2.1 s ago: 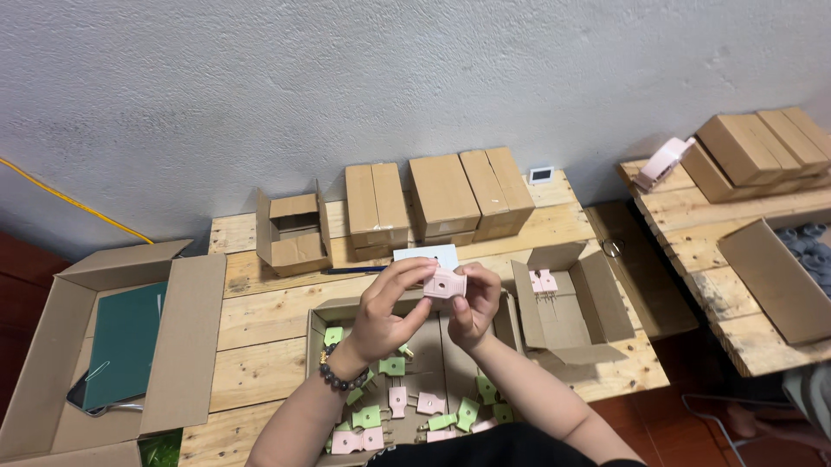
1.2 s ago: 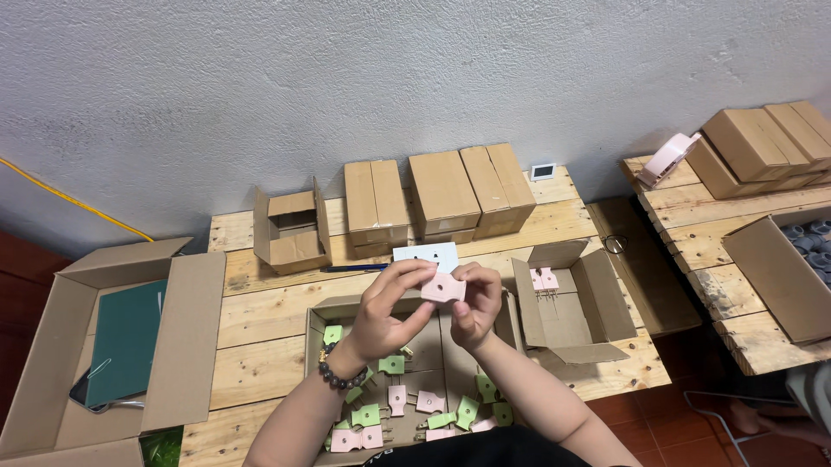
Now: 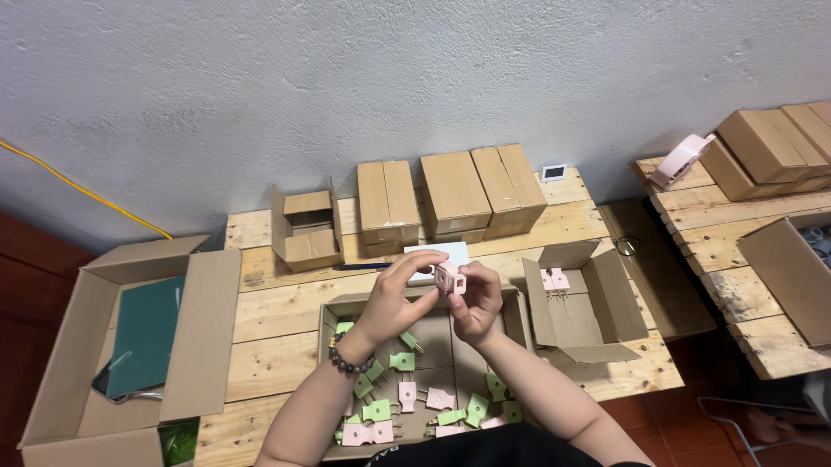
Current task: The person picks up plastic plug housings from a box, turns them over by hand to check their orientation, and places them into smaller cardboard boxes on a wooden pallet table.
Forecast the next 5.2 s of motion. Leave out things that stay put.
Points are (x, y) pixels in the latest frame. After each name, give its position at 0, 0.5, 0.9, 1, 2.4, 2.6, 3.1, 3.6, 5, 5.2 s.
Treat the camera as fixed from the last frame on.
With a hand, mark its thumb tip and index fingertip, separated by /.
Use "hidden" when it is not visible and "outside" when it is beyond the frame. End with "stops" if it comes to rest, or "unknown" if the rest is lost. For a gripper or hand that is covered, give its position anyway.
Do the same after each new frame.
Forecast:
pink plastic plug: (448, 279) (455, 283) (447, 287) (445, 286) (460, 288) (453, 293) (445, 287) (441, 284) (435, 244) (444, 241)
left hand: (440, 289)/(444, 258) (446, 299)/(435, 267) (448, 304)/(448, 280) (448, 302)/(449, 278) (453, 303)/(453, 276) (454, 303)/(454, 271) (449, 299)/(442, 268) (449, 300)/(436, 271) (439, 255)/(436, 243) (449, 247)/(438, 243)
right hand: (453, 293)/(464, 271) (477, 288)/(467, 268) (456, 279)/(434, 261) (456, 278)/(434, 258) (463, 286)/(452, 267) (473, 281)/(461, 266) (481, 299)/(461, 266) (478, 282)/(456, 272) (456, 261)/(459, 235) (454, 267)/(454, 239)

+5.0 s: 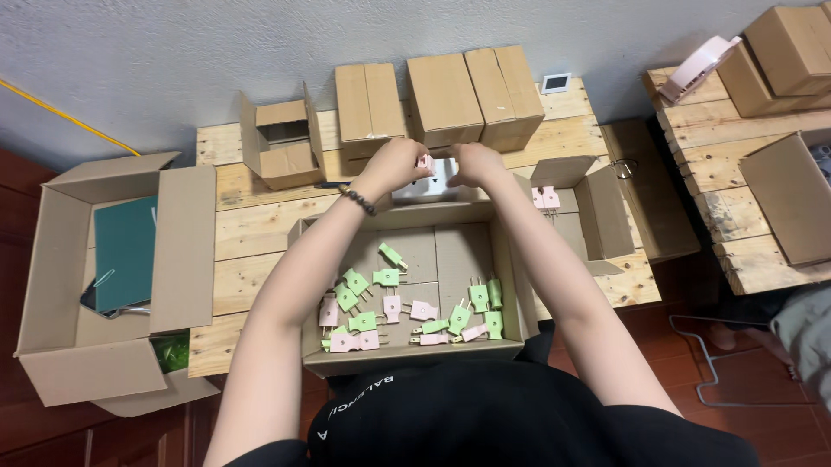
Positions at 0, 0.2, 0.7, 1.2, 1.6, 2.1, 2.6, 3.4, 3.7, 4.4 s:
pink plastic plug: (425, 165) (435, 162) (438, 158) (440, 155) (407, 157) hidden hidden (430, 159) hidden hidden
left hand: (428, 176)/(425, 164) (440, 169)/(428, 165) (436, 168)/(435, 167) (441, 165)/(430, 154) (403, 162)/(411, 159) (403, 164)/(404, 164) (408, 166)/(409, 165) (423, 163)/(435, 162) (430, 169)/(436, 168) (428, 162)/(430, 159)
right hand: (447, 184)/(450, 156) (444, 191)/(446, 162) (446, 180)/(447, 171) (442, 174)/(444, 158) (434, 189)/(439, 160) (434, 190)/(439, 160) (436, 190)/(438, 155) (436, 191)/(438, 155) (439, 190)/(441, 157) (448, 166)/(447, 170)

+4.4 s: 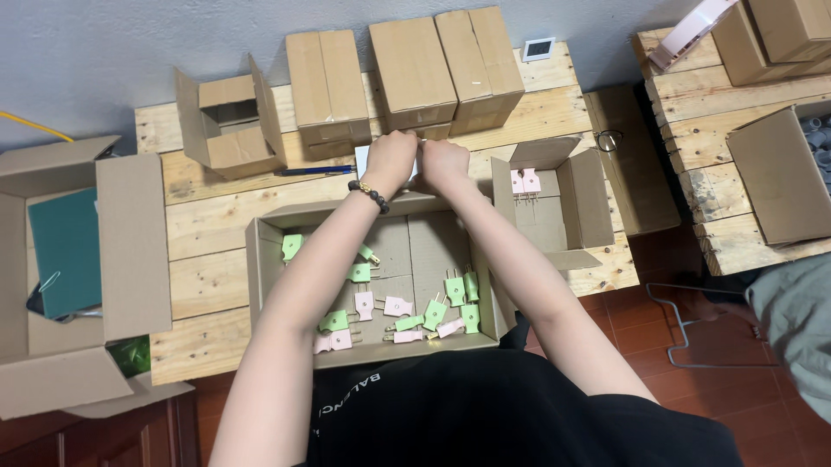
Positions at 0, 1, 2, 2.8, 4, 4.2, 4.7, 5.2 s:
pink plastic plug: hidden (391, 176) (550, 176) (546, 181) stops
pink plastic plug: (397, 307) (397, 307) (397, 307) (397, 307) hidden hidden (378, 295) (385, 251)
left hand: (403, 154)/(405, 150) (389, 195)/(386, 144) (383, 200)/(392, 188) (387, 196)/(394, 188) (388, 193)/(392, 190) (386, 193)/(390, 191) (380, 199)/(385, 187) (374, 300)/(369, 250)
right hand: (425, 159)/(424, 162) (408, 190)/(410, 173) (557, 186)/(558, 184) (539, 218)/(542, 204) (394, 322)/(397, 314) (404, 318)/(401, 320) (384, 307)/(379, 295) (378, 264)/(392, 171)

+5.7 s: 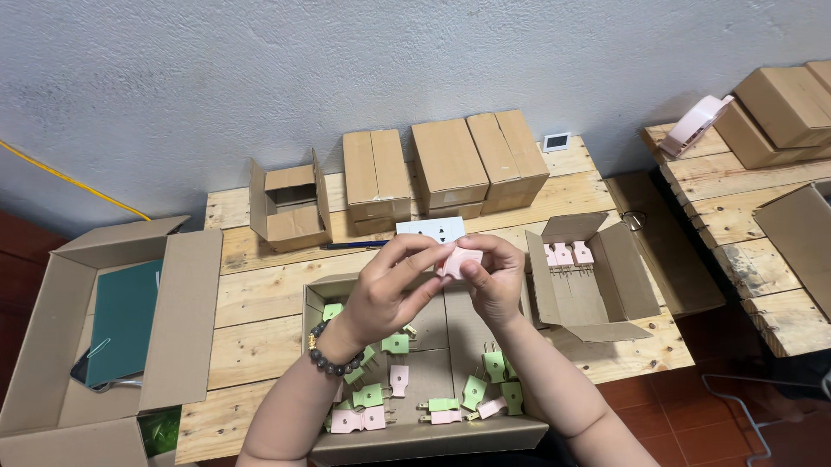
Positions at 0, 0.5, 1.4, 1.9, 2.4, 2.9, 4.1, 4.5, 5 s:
pink plastic plug: (461, 262) (458, 260) (440, 242) (452, 244) (437, 257) (444, 268) (440, 261) (444, 253) (442, 250)
left hand: (445, 276)/(450, 245) (437, 265)/(438, 241) (427, 239)/(435, 210) (441, 258)/(435, 229) (448, 275)/(441, 234) (445, 286)/(441, 243) (440, 265)/(429, 254) (440, 265)/(428, 234) (440, 261)/(429, 225)
right hand: (465, 265)/(468, 237) (463, 281)/(478, 242) (438, 268)/(459, 233) (464, 262)/(474, 229) (458, 274)/(453, 234) (448, 289)/(423, 267) (462, 260)/(462, 262) (469, 264)/(465, 235) (459, 267)/(459, 238)

